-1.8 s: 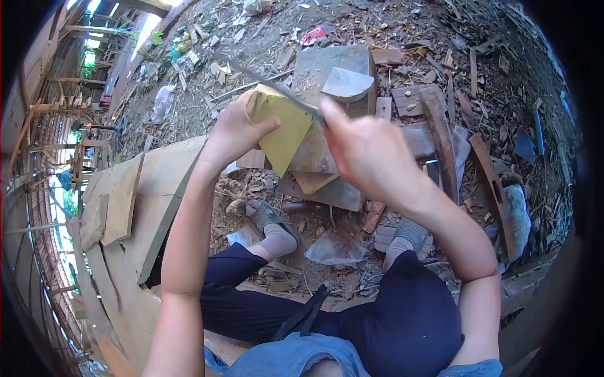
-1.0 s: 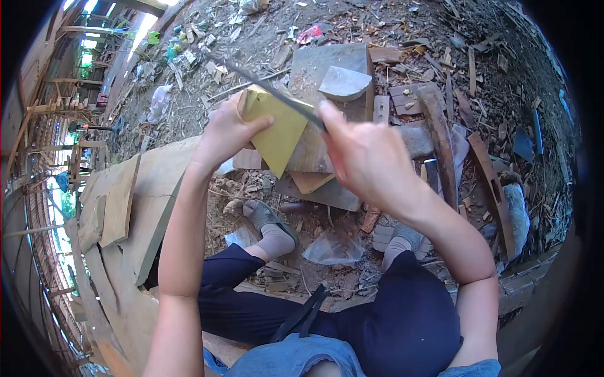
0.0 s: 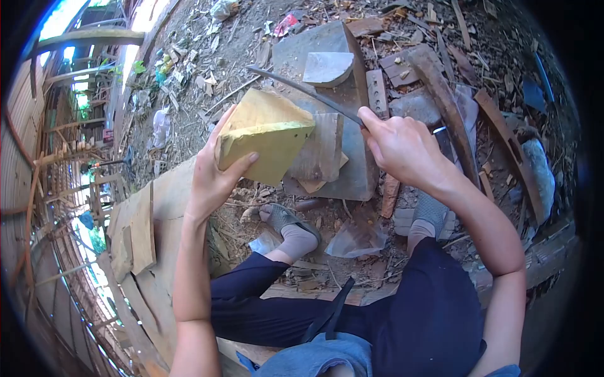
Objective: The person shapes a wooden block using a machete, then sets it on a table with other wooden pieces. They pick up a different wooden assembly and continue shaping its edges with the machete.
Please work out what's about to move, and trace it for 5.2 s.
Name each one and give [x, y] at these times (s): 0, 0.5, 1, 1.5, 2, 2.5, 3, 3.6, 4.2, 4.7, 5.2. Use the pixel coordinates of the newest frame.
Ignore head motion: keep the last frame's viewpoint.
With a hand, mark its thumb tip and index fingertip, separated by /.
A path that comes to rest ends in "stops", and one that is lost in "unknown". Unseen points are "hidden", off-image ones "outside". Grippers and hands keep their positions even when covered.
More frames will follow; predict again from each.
yellow wooden block with slot: [267, 137] [273, 139] [274, 144] stops
machete: [316, 95] [308, 94] [204, 56] [217, 91] [213, 68] [220, 122] [258, 128] [224, 123] [252, 129] [259, 123] [311, 113]
left hand: [257, 155]/[233, 107] [268, 150]/[239, 110] [267, 127]/[251, 107] [271, 132]/[246, 97] [265, 158]/[248, 119] [273, 154]/[253, 115] [268, 158]/[249, 122] [272, 155]/[252, 121] [269, 154]/[251, 124] stops
right hand: [372, 133]/[372, 120] [367, 136]/[372, 126] [308, 121]/[312, 94] [304, 133]/[302, 105] [307, 131]/[309, 103] [308, 149]/[298, 121] [333, 169]/[333, 143] [325, 148]/[314, 122] [335, 155]/[324, 132] [338, 155]/[332, 132] [370, 146]/[365, 132]

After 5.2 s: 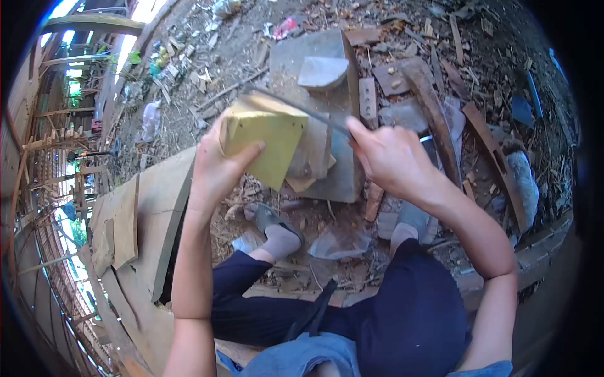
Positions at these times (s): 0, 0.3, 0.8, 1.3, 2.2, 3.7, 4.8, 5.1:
yellow wooden block with slot: [265, 141] [260, 144] [264, 144] [260, 143] [268, 140] [265, 140] [278, 139] [277, 137]
machete: [307, 112] [280, 119] [258, 116] [285, 112] [253, 113] [241, 95] [239, 85] [227, 65]
left hand: [261, 146]/[247, 116] [253, 149]/[240, 121] [255, 146]/[242, 121] [254, 145]/[244, 124] [267, 148]/[249, 118] [265, 152]/[242, 108] [275, 127]/[236, 90] [268, 128]/[237, 95]
right hand: [360, 148]/[357, 133] [347, 154]/[342, 141] [327, 157]/[321, 131] [350, 145]/[346, 127] [330, 144]/[325, 127] [326, 144]/[321, 122] [317, 129]/[315, 105] [300, 119]/[298, 90]

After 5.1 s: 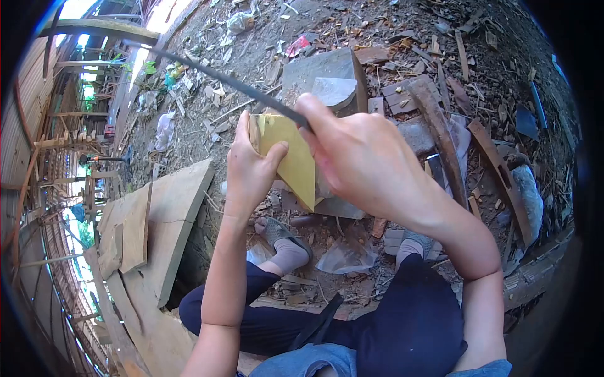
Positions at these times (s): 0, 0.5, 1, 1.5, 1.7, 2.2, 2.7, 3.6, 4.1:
yellow wooden block with slot: [290, 156] [285, 159] [278, 159] [274, 165] [272, 166] [277, 161] stops
machete: [245, 90] [246, 114] [292, 124] [251, 138] [210, 123] [242, 111] [255, 129] [261, 130] [283, 130]
left hand: [281, 147]/[252, 114] [274, 145]/[253, 119] [267, 147]/[249, 125] [260, 150]/[254, 139] [264, 153]/[251, 139] [264, 153]/[243, 131] [267, 147]/[254, 132] [271, 154]/[247, 128] [274, 168]/[246, 126]
right hand: [311, 141]/[310, 115] [316, 155]/[310, 132] [343, 149]/[337, 137] [314, 163]/[305, 146] [284, 159]/[281, 128] [312, 161]/[307, 138] [317, 166]/[317, 150] [330, 164]/[325, 145] [347, 164]/[340, 142]

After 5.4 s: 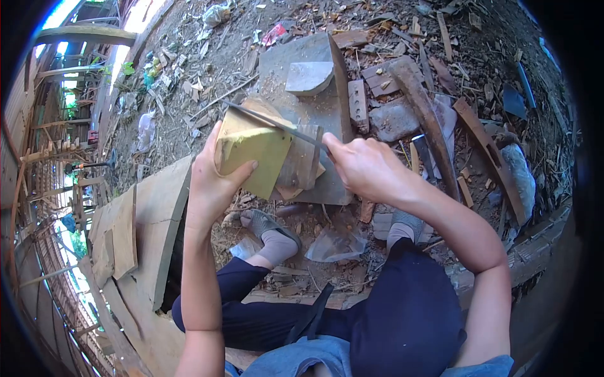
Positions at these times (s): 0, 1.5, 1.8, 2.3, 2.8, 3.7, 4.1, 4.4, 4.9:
yellow wooden block with slot: [253, 150] [250, 150] [249, 152] [255, 149] [254, 154] [269, 135] [293, 134] stops
machete: [281, 127] [235, 100] [279, 125] [301, 124] [418, 106] [398, 132] stops
left hand: [252, 166]/[229, 123] [251, 163]/[236, 130] [249, 167]/[231, 127] [253, 169]/[224, 127] [249, 183]/[218, 138] [297, 177]/[275, 150] [310, 186]/[300, 142] [301, 181]/[272, 147] [283, 112]/[258, 102]
right hand: [343, 162]/[339, 147] [328, 147]/[312, 123] [339, 154]/[332, 141] [348, 159]/[346, 147] [438, 147]/[442, 132] [275, 115]/[275, 112] [344, 129]/[341, 139] [334, 149]/[329, 154] [334, 151]/[328, 153]

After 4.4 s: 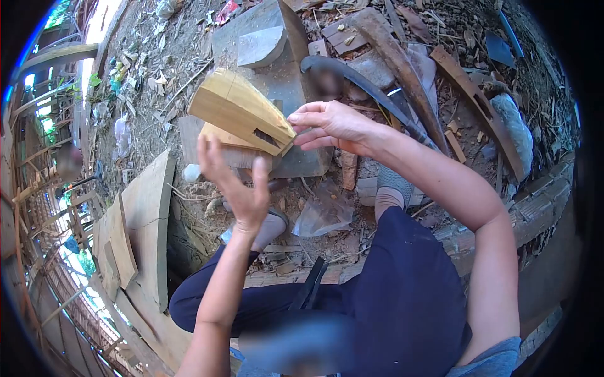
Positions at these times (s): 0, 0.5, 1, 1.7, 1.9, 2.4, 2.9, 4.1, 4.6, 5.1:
yellow wooden block with slot: [242, 113] [239, 113] [208, 126] [218, 118] [220, 117] [239, 109] [235, 125] [227, 128] [228, 129] [232, 138]
left hand: [260, 160]/[218, 131] [225, 91]/[198, 87] [172, 119]/[146, 117] [181, 110]/[154, 109] [182, 109]/[155, 108] [213, 88]/[196, 79] [201, 106]/[189, 98] [235, 144]/[242, 117] [204, 147]/[178, 135] [224, 143]/[209, 135]
right hand: [292, 118]/[289, 124] [294, 120]/[288, 123] [316, 119]/[314, 118] [277, 128]/[277, 132] [278, 129]/[281, 132] [286, 129]/[287, 129] [280, 132]/[284, 138] [278, 144]/[277, 121] [278, 153]/[275, 122] [289, 154]/[288, 143]

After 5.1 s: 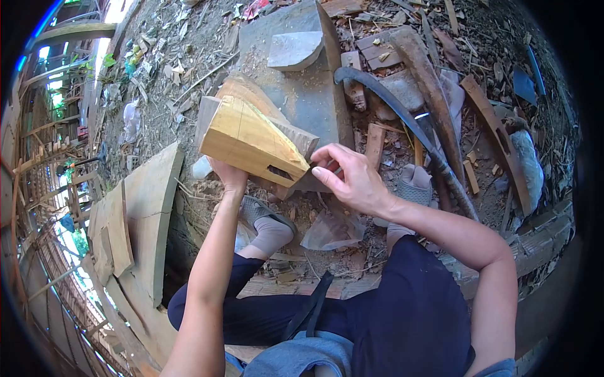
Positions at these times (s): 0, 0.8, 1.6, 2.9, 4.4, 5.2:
yellow wooden block with slot: [251, 141] [255, 145] [264, 121] [258, 139] [254, 134] [260, 133]
left hand: [242, 145]/[227, 136] [228, 136]/[213, 130] [239, 127]/[206, 80] [219, 132]/[220, 124] [229, 128]/[224, 121] [233, 131]/[229, 126]
right hand: [317, 172]/[317, 158] [320, 159]/[319, 176] [324, 124]/[329, 128] [297, 110]/[257, 111] [441, 206]/[446, 183] [455, 201]/[462, 191]

